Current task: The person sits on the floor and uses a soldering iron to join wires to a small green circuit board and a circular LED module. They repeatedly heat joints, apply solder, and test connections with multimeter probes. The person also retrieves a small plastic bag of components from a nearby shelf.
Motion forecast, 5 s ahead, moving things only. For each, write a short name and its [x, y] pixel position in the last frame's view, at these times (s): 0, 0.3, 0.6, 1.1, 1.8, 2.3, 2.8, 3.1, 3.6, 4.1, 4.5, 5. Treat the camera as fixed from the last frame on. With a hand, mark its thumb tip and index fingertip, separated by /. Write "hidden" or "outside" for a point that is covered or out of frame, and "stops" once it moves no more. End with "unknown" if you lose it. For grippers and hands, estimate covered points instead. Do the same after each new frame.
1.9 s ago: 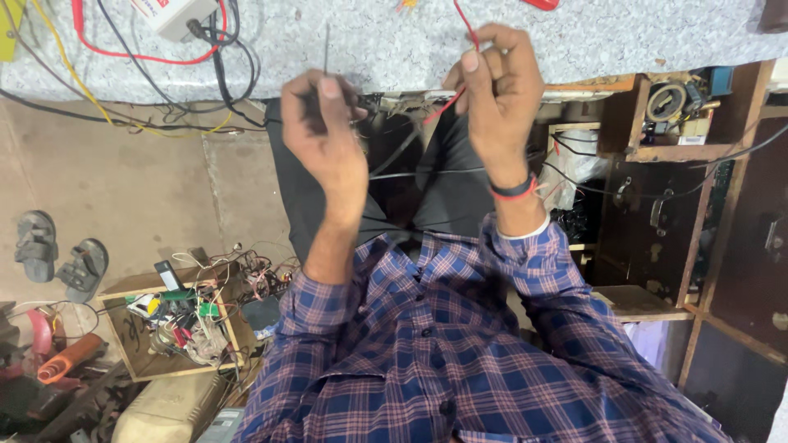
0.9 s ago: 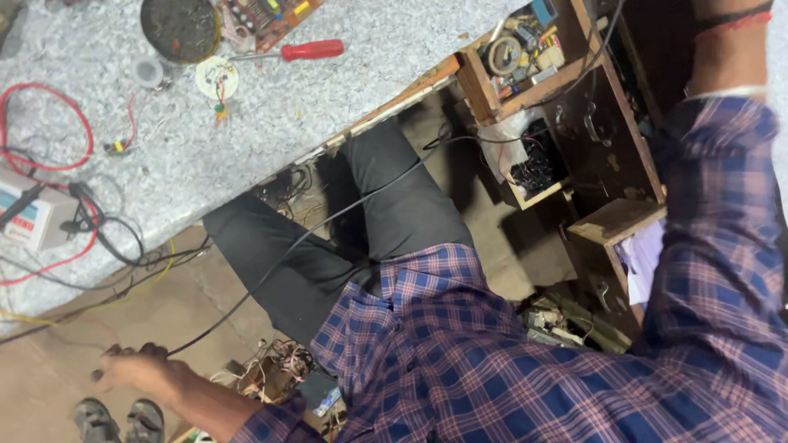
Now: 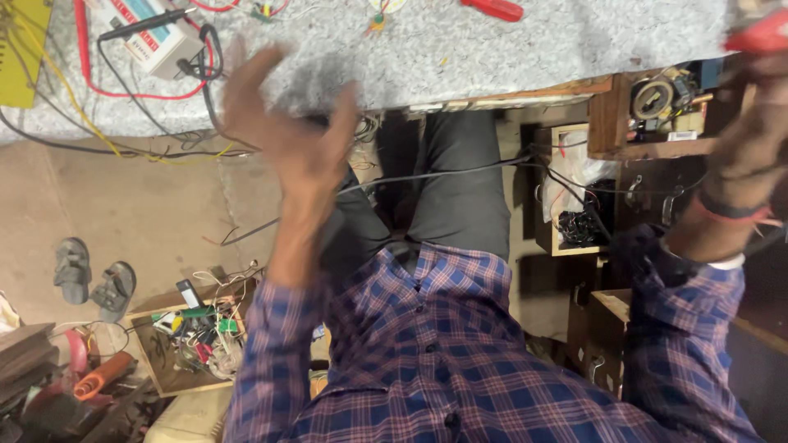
red and black soldering iron: [761, 34] [619, 56] [530, 46] [528, 24] [524, 38] [504, 63] [514, 45] [514, 51] [526, 48] [524, 37] [523, 42] [517, 53]
round white LED module with small wired driver board: [385, 5] outside outside [399, 25] [396, 27] [398, 31] stops
left hand: [341, 101]/[258, 73] [390, 17]/outside [388, 25]/outside [385, 39]/outside [387, 40]/[374, 13] [390, 34]/[379, 23] [393, 33]/[381, 25] [389, 35]/[380, 21] stops
right hand: [756, 79]/[734, 73] [625, 69]/[626, 51] [533, 61]/[536, 37] [529, 40]/[523, 11] [526, 62]/[522, 28] [508, 87]/[496, 59] [517, 68]/[512, 43] [518, 72]/[514, 50] [529, 71]/[529, 44] [526, 61]/[525, 31] [525, 65]/[524, 34] [523, 75]/[516, 49]

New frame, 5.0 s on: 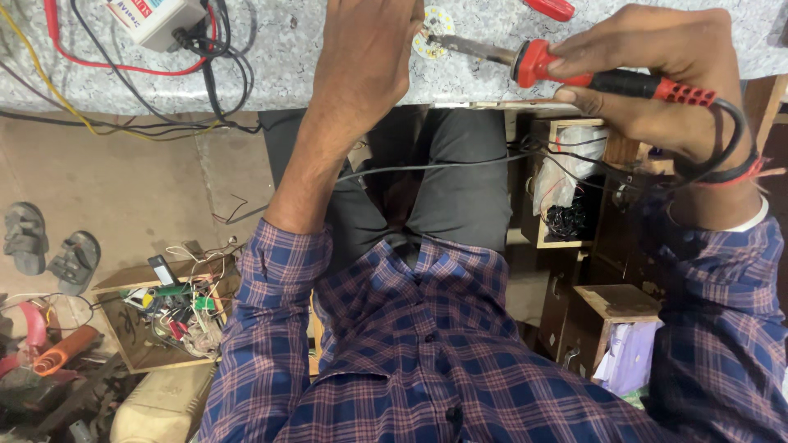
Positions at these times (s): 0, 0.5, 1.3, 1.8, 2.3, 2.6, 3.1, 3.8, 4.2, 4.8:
red and black soldering iron: [564, 70] [568, 69] [568, 64] [571, 60] [561, 71] [579, 82] [564, 92] [563, 81] [561, 80] [554, 85]
left hand: [410, 28]/[413, 18] [411, 31]/[413, 13] [413, 22]/[410, 16] [414, 23]/[412, 19] [410, 27]/[407, 17] [405, 32]/[405, 7] [412, 35]/[407, 26] [406, 43]/[406, 36] stops
right hand: [566, 94]/[565, 67] [564, 95]/[565, 71] [557, 90]/[567, 57] [557, 81]/[566, 51] [549, 97]/[554, 72] [569, 109]/[580, 79] [549, 112]/[559, 81] [549, 104]/[562, 74] [550, 106]/[559, 72] [542, 106]/[549, 81]

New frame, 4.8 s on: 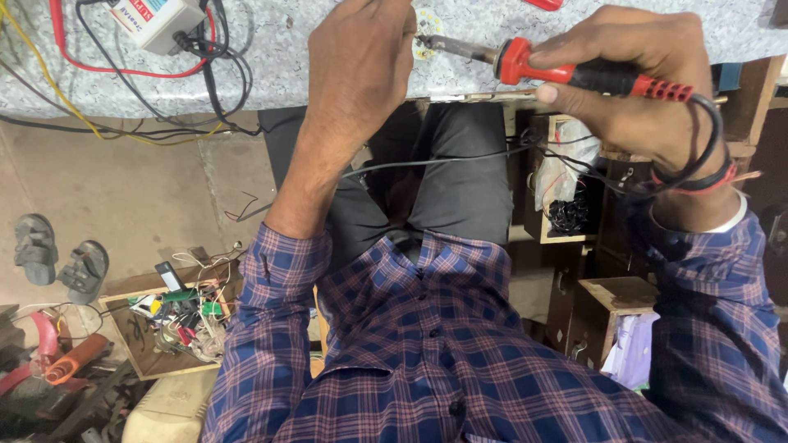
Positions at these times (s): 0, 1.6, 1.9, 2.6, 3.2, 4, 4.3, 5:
black cable with red and black leads: [396, 164] [396, 164] [395, 160] [349, 228] [396, 232] [418, 190] [397, 208] [393, 212]
round white LED module with small wired driver board: [426, 33] [414, 17] stops
left hand: [407, 36]/[403, 28] [343, 110]/[316, 83] [261, 209]/[251, 202] [137, 254]/[165, 221] [252, 191]/[283, 183] [406, 157]/[403, 152] [340, 85]/[355, 80] [344, 107]/[345, 113]

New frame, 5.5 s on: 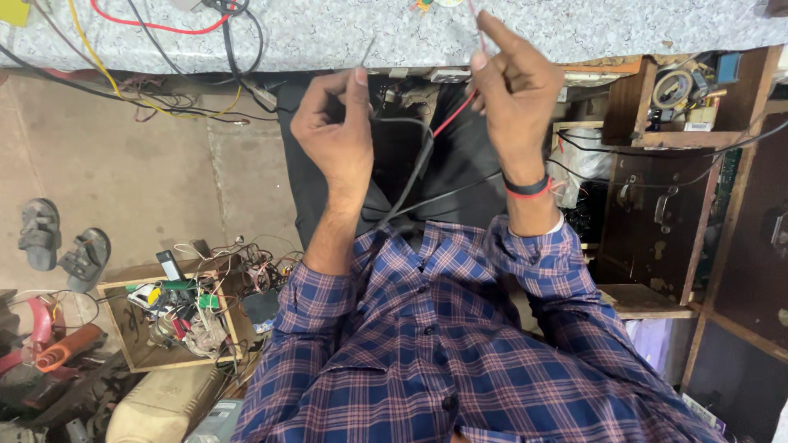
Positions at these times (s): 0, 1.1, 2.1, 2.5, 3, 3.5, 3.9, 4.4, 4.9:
left hand: [360, 73]/[360, 80] [379, 56]/[377, 60] [386, 61]/[383, 67] [383, 59]/[382, 64] [383, 62]/[379, 69] [386, 60]/[383, 65] [390, 60]/[385, 66] stops
right hand: [475, 60]/[477, 31] [464, 56]/[458, 35] [465, 58]/[460, 36] [466, 58]/[460, 37] [467, 61]/[459, 40] [466, 68]/[454, 46] stops

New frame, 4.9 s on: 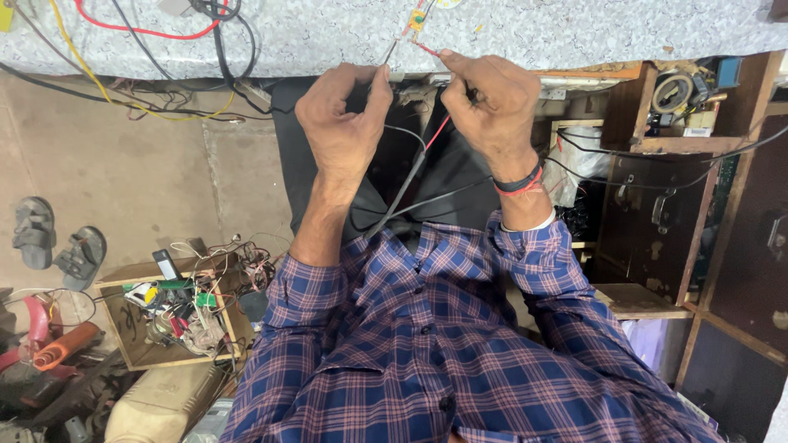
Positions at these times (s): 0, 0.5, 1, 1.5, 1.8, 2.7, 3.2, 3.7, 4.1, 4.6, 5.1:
black cable with red and black leads: [403, 188] [405, 188] [405, 189] [408, 189] [409, 188] [408, 187] [410, 187] [415, 190] [413, 190] [414, 189] [420, 183]
left hand: [381, 71]/[374, 77] [384, 70]/[376, 75] [389, 66]/[381, 71] [404, 61]/[395, 68] [409, 63]/[398, 71] [395, 56]/[388, 65] [393, 59]/[385, 65] [381, 81]/[374, 89] [385, 75]/[378, 84] [389, 77]/[383, 83] [363, 83]/[363, 84]
right hand: [458, 74]/[446, 57] [459, 72]/[447, 58] [459, 78]/[447, 60] [458, 76]/[446, 58] [458, 76]/[447, 57] [458, 78]/[447, 59] [460, 75]/[448, 58] [460, 75]/[449, 57] [459, 76]/[448, 57] [459, 75]/[448, 58] [473, 61]/[485, 32]

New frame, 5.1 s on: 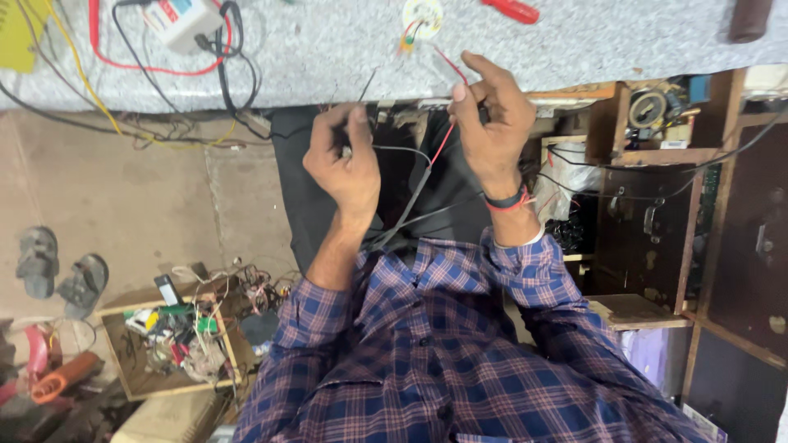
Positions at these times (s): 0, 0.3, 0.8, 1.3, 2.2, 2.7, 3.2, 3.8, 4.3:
black cable with red and black leads: [412, 201] [403, 205] [406, 246] [406, 259] [339, 265] [319, 273] [337, 229] [335, 248] [323, 277]
left hand: [354, 108]/[355, 110] [335, 123]/[341, 123] [266, 134]/[278, 135] [270, 165]/[278, 162] [340, 253]/[284, 231] [262, 222]/[201, 218] [310, 195]/[255, 176] [354, 239]/[354, 222] [315, 278]/[305, 280]
right hand: [458, 85]/[467, 59] [543, 93]/[560, 67] [731, 140]/[704, 146] [732, 192]/[721, 198] [333, 264]/[311, 217] [367, 315]/[344, 293] [547, 283]/[532, 303] [319, 278]/[294, 259] [352, 286]/[306, 256]

